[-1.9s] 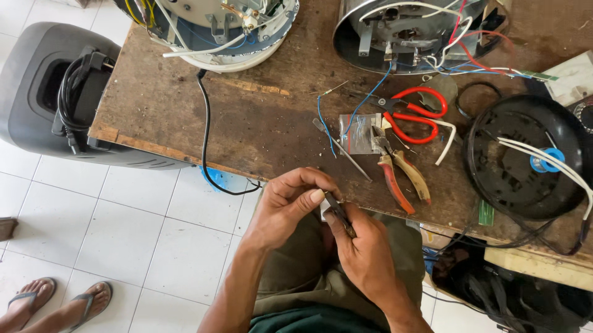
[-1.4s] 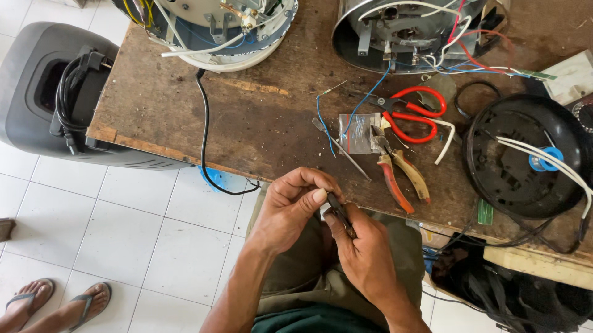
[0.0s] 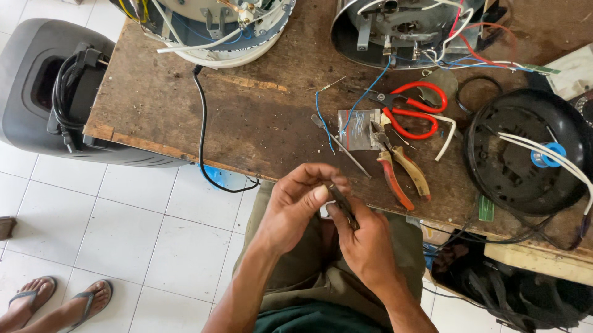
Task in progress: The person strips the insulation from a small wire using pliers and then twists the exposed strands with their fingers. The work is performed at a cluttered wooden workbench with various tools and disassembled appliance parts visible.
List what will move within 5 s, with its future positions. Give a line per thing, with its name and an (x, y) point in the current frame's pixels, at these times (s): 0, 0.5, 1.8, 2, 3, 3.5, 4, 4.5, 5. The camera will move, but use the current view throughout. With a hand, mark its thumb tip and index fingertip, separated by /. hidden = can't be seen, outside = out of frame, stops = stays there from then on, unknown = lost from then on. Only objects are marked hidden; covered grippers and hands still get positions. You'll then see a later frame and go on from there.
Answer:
pliers with cord-wrapped handles: (342, 203) (339, 211) (322, 211) (322, 210) (326, 211) (328, 212) (327, 213) (329, 213) (332, 216)
thin metal file: (342, 147) (342, 147) (342, 147) (345, 146) (361, 208) (339, 206) (339, 207) (340, 208) (340, 198)
left hand: (324, 193)/(335, 175) (351, 210)/(346, 220) (330, 215)/(322, 227) (330, 212)/(327, 216) (336, 216)/(319, 222) (335, 215)/(320, 218) (337, 216)/(316, 219) (337, 217)/(317, 218) (342, 221)/(323, 227)
right hand: (331, 208)/(333, 204) (332, 231)/(335, 203) (329, 264)/(332, 261) (352, 168)/(347, 159) (364, 225)/(351, 220) (347, 227)/(339, 200) (348, 226)/(341, 209) (349, 225)/(339, 211) (358, 227)/(347, 210)

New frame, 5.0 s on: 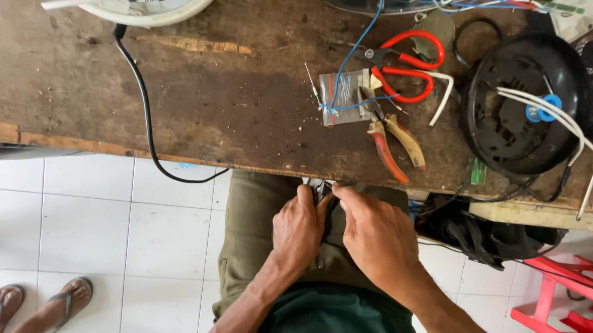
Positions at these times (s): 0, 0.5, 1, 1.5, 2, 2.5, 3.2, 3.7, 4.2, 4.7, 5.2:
thin metal file: (330, 186) (329, 184) (328, 176) (327, 180) (328, 182) (328, 183) (327, 185) (331, 187) (335, 188) (339, 190) (351, 187)
left hand: (328, 198)/(308, 207) (329, 195)/(313, 205) (328, 193)/(314, 198) (328, 194)/(310, 198) (328, 197)/(311, 200) (330, 198)/(314, 200) (323, 195)/(312, 192) (326, 194)/(310, 201) (323, 196)/(311, 196) (329, 199)/(316, 206) (322, 190)/(324, 198)
right hand: (349, 208)/(335, 190) (348, 211)/(335, 188) (343, 203)/(331, 187) (350, 199)/(328, 186) (350, 203)/(331, 193) (338, 206)/(328, 184) (345, 205)/(332, 187) (346, 211)/(331, 188) (334, 207)/(322, 186) (347, 200)/(344, 189) (350, 195)/(348, 176)

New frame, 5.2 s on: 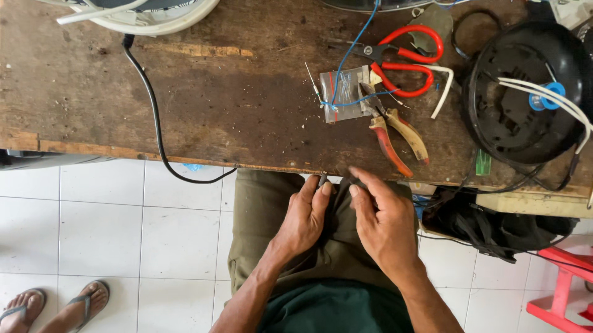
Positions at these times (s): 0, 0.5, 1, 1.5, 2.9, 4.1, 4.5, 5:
thin metal file: (355, 181) (338, 180) (336, 180) (337, 181) (336, 179) (336, 178) (338, 179) (328, 176)
left hand: (327, 186)/(329, 193) (332, 189)/(324, 182) (336, 190)/(319, 192) (336, 190)/(318, 191) (336, 191)/(320, 192) (330, 189)/(331, 203) (334, 190)/(328, 200) (336, 196)/(318, 198)
right hand: (354, 189)/(351, 170) (353, 191)/(341, 177) (352, 191)/(341, 180) (357, 193)/(342, 181) (359, 194)/(341, 177) (352, 183)/(335, 177) (353, 180)/(341, 181) (350, 190)/(335, 174)

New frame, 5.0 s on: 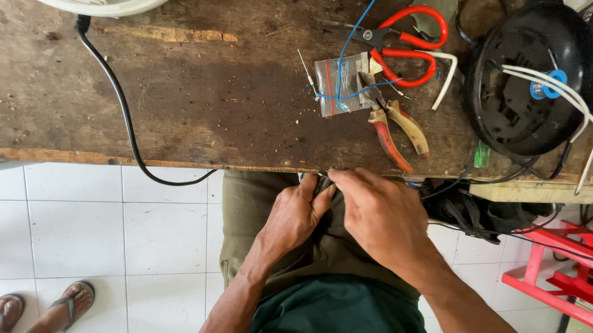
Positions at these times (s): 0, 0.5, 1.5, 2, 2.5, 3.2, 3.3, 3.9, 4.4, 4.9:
pliers with cord-wrapped handles: (322, 185) (329, 185) (328, 138) (294, 102) stops
thin metal file: (325, 175) (365, 169) (392, 99) (395, 112) (386, 134) (382, 135) (382, 135) (386, 132) (384, 132) (374, 144)
small brass wire terminal: hidden hidden (362, 110) (361, 124) (355, 139) (350, 141) (351, 140) (352, 139) (352, 143) (348, 145)
left hand: (331, 193)/(312, 195) (339, 191)/(318, 188) (341, 147)/(316, 142) (360, 137)/(362, 131) (349, 137)/(356, 141) (341, 137)/(347, 144) (343, 138)/(346, 143) (346, 146)/(351, 144) (345, 148)/(347, 142) (340, 151)/(347, 149)
right hand: (348, 190)/(332, 173) (349, 170)/(343, 170) (367, 110)/(363, 111) (370, 120)/(361, 122) (368, 140)/(357, 138) (362, 144)/(354, 139) (361, 145)/(354, 137) (360, 144)/(356, 134) (359, 142)/(358, 134) (356, 140)/(350, 136)

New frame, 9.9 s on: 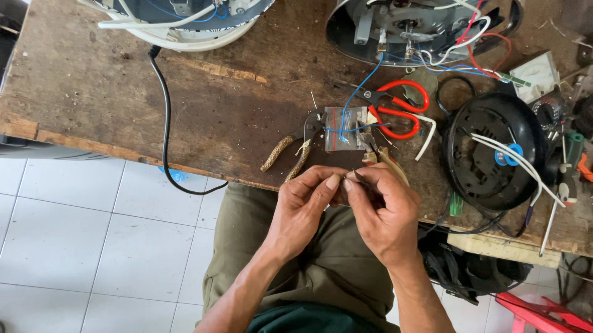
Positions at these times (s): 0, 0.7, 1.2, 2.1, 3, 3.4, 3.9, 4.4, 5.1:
pliers with cord-wrapped handles: (305, 135) (305, 135) (305, 135) (305, 135) (307, 131) (306, 140) (345, 173) (360, 176) (342, 187)
thin metal file: (363, 182) (361, 157) (345, 144) (347, 167) stops
small brass wire terminal: (343, 177) (327, 173) (326, 175) (326, 188) (260, 157) (272, 157) (299, 162) (324, 179) (322, 178)
left hand: (336, 180)/(348, 178) (322, 173)/(331, 168) (321, 173)/(330, 170) (318, 186)/(321, 187) (253, 159)/(259, 161) (266, 161)/(272, 162) (289, 164)/(297, 165) (317, 180)/(325, 179) (321, 175)/(323, 184)
right hand: (352, 177)/(353, 175) (359, 161)/(355, 139) (344, 154)/(341, 133) (333, 192)/(330, 185) (269, 167)/(286, 134) (307, 165)/(313, 128) (332, 207)/(322, 180) (330, 179)/(335, 175) (334, 181)/(332, 178)

